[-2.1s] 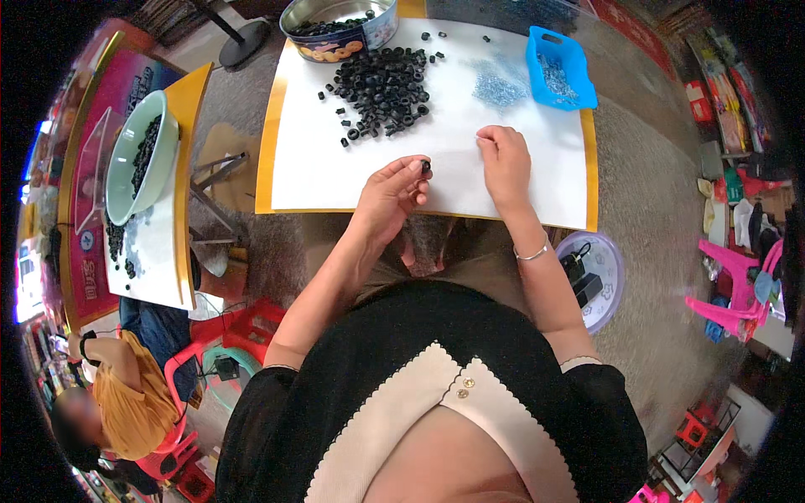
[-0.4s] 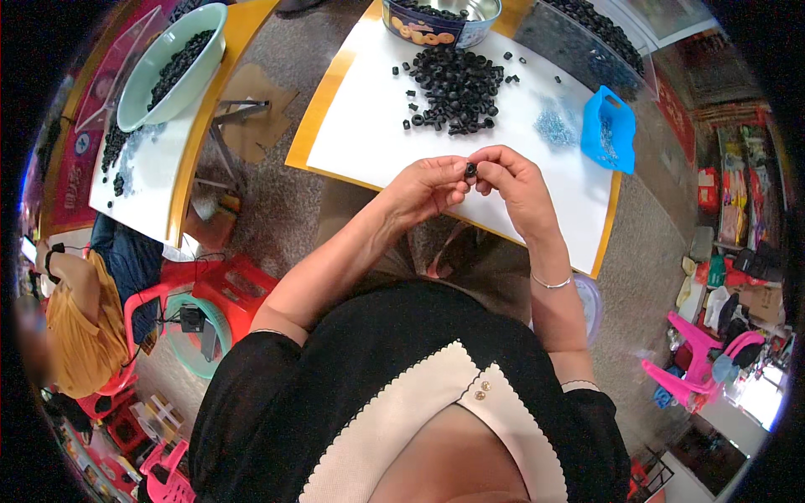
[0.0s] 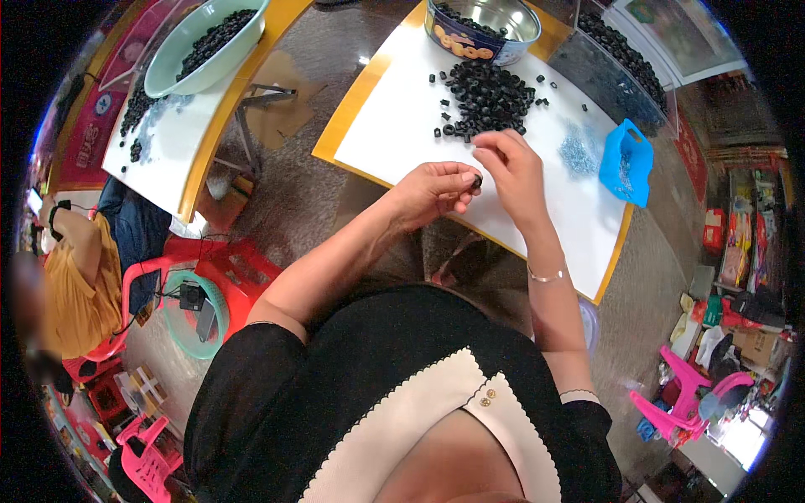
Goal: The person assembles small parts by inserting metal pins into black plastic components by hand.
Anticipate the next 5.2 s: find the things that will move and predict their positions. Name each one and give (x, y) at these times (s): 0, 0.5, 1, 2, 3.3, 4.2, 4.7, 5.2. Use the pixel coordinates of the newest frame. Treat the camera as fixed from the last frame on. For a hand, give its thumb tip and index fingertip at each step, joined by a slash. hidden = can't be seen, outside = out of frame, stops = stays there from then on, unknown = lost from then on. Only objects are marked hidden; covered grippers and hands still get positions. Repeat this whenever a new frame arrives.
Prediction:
black plastic cap: (477, 182) (440, 162) (474, 180) hidden hidden hidden hidden hidden
black plastic cap: hidden hidden hidden hidden hidden (505, 143) (500, 182) (499, 181)
left hand: (469, 175)/(477, 180) (432, 158)/(443, 162) (467, 170)/(474, 174) (489, 209)/(493, 212) (472, 173)/(479, 179) (479, 146)/(489, 152) (497, 178)/(504, 177) (495, 178)/(503, 176)
right hand: (482, 151)/(480, 146) (458, 130)/(454, 120) (488, 190)/(488, 177) (489, 222)/(496, 211) (633, 34)/(642, 35) (510, 154)/(511, 143) (522, 200)/(525, 191) (565, 178)/(571, 182)

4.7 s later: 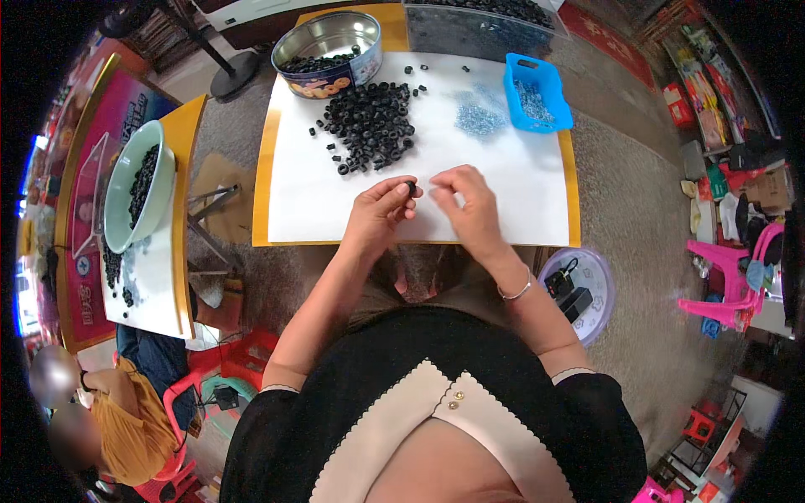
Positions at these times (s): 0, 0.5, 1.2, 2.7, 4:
black plastic cap: (411, 187) (410, 187) (412, 187) hidden (423, 215)
left hand: (405, 186)/(414, 180) (404, 187)/(413, 180) (406, 183)/(415, 176) (436, 169)/(441, 176) (418, 215)/(431, 208)
right hand: (437, 192)/(436, 183) (481, 144)/(490, 145) (464, 169)/(466, 163) (448, 167)/(448, 175) (427, 216)/(433, 208)

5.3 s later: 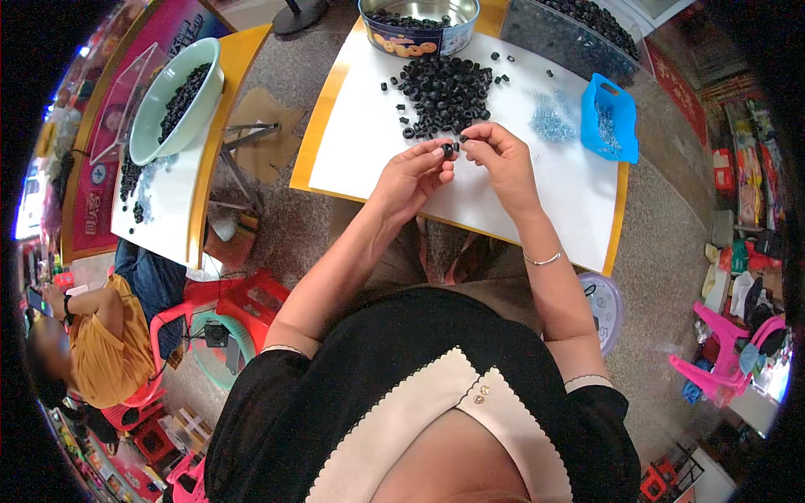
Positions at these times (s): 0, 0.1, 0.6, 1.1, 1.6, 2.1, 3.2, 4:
black plastic cap: (448, 150) (451, 149) (457, 153) (467, 158) (473, 167) (479, 175) hidden hidden
left hand: (438, 150)/(447, 143) (440, 149)/(450, 142) (449, 152)/(455, 144) (462, 160)/(467, 152) (476, 165)/(486, 171) (475, 164)/(489, 175) (449, 163)/(464, 167) unknown
right hand: (468, 143)/(466, 140) (468, 148)/(466, 143) (468, 158)/(467, 155) (479, 165)/(480, 161) (485, 177)/(488, 170) (485, 184)/(488, 170) (623, 17)/(628, 17) (489, 140)/(489, 126)

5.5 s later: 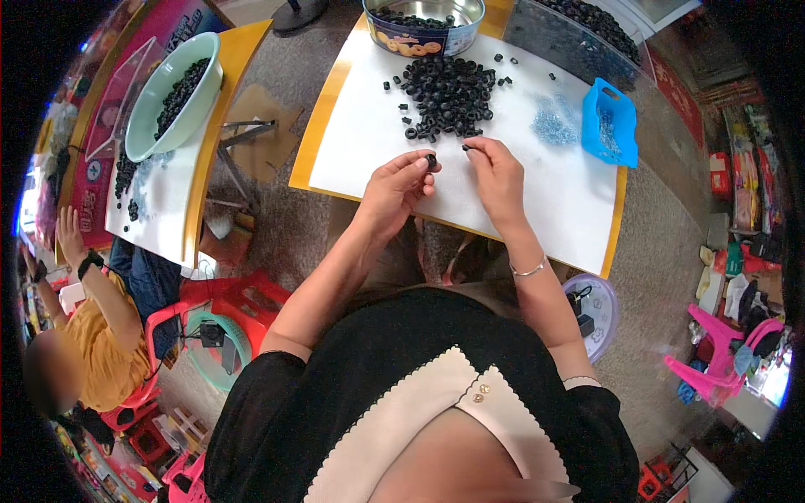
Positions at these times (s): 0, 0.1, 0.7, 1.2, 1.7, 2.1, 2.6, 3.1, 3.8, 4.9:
black plastic cap: (431, 161) (438, 161) (470, 170) (487, 180) (483, 201) (449, 178) (467, 180) (471, 186) hidden (484, 198)
small black plastic insert: (467, 147) (472, 152) (469, 157) (469, 157) (469, 157) (469, 157) (478, 181) hidden hidden hidden
left hand: (423, 160)/(432, 154) (427, 160)/(437, 155) (463, 167)/(471, 164) (479, 177)/(487, 172) (478, 197)/(487, 193) (440, 175)/(453, 171) (459, 176)/(468, 172) (465, 181)/(472, 178) (472, 206)/(478, 207) (477, 198)/(487, 197)
right hand: (468, 156)/(469, 148) (473, 161)/(474, 152) (542, 165)/(545, 159) (516, 186)/(511, 180) (492, 198)/(496, 195) (475, 162)/(479, 154) (483, 185)/(482, 174) (485, 192)/(484, 183) (478, 214)/(485, 210) (493, 204)/(496, 184)

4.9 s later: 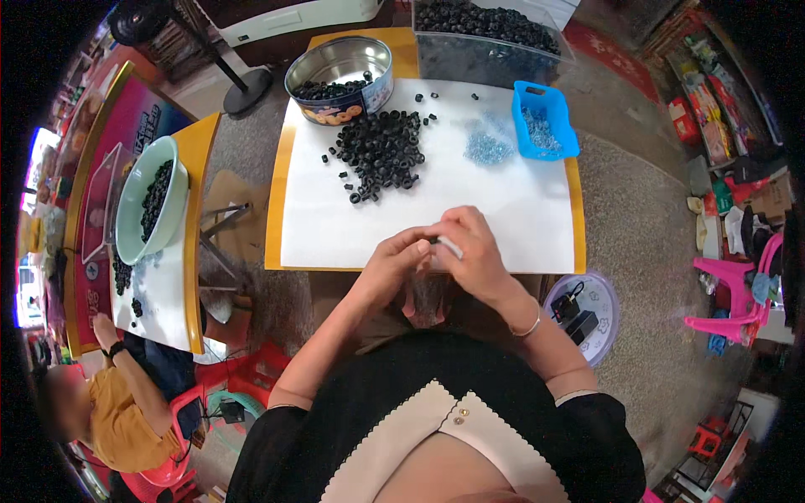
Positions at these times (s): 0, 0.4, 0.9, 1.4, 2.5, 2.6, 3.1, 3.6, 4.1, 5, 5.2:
black plastic cap: hidden hidden hidden (430, 159) (430, 219) (429, 219) (426, 216) (426, 218) (426, 222) (426, 220) (444, 224)
tiny silvery-blue pin: hidden hidden hidden hidden hidden hidden hidden hidden hidden (502, 205) (476, 218)
left hand: (427, 240)/(439, 236) (412, 229)/(426, 225) (399, 228)/(410, 222) (397, 232)/(408, 227) (429, 224)/(425, 212) (429, 226)/(427, 214) (427, 219)/(428, 210) (428, 222)/(430, 213) (428, 225)/(430, 216) (429, 222)/(429, 215) (441, 225)/(446, 221)
right hand: (442, 242)/(438, 224) outside (428, 141)/(426, 135) (433, 167)/(430, 153) (441, 224)/(436, 217) (438, 223)/(436, 218) (500, 176)/(499, 157) (506, 173)/(508, 156) (506, 218)/(502, 206) (509, 205)/(503, 204) (486, 220)/(476, 224)

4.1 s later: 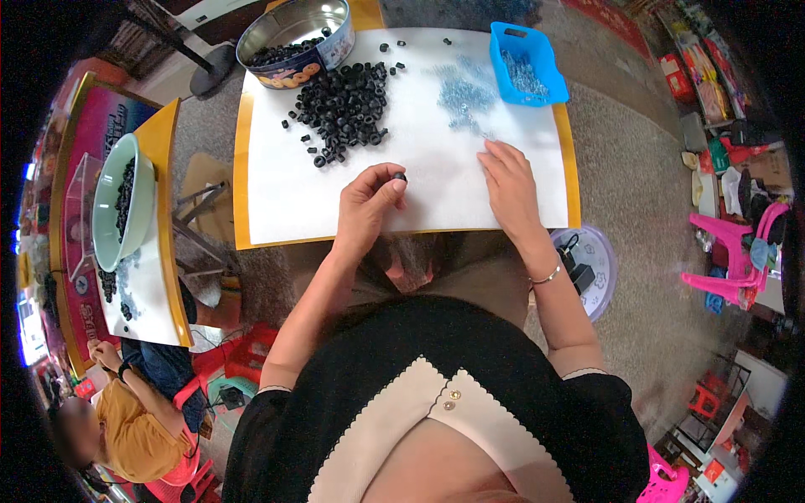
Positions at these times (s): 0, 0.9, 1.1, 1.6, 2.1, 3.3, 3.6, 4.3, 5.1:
black plastic cap: (399, 179) (399, 177) (418, 180) (420, 201) (388, 192) (388, 186) (389, 187) (394, 192) (395, 195)
small black plastic insert: hidden hidden hidden hidden hidden (398, 180) (396, 188) (400, 195) (403, 197)
tiny silvery-blue pin: hidden (483, 155) (453, 170) hidden hidden hidden hidden hidden hidden
left hand: (401, 182)/(403, 172) (402, 179)/(402, 171) (414, 181)/(420, 176) (414, 199)/(418, 194) (380, 194)/(393, 187) (380, 186)/(388, 175) (383, 191)/(390, 180) (390, 196)/(396, 183) (391, 197)/(398, 185)
right hand: (489, 168)/(484, 156) (491, 154)/(484, 154) (464, 172)/(453, 177) (429, 209)/(436, 204) (409, 163)/(414, 159) (404, 184)/(401, 175) (401, 191)/(400, 181) (405, 200)/(403, 191) (411, 200)/(409, 191)

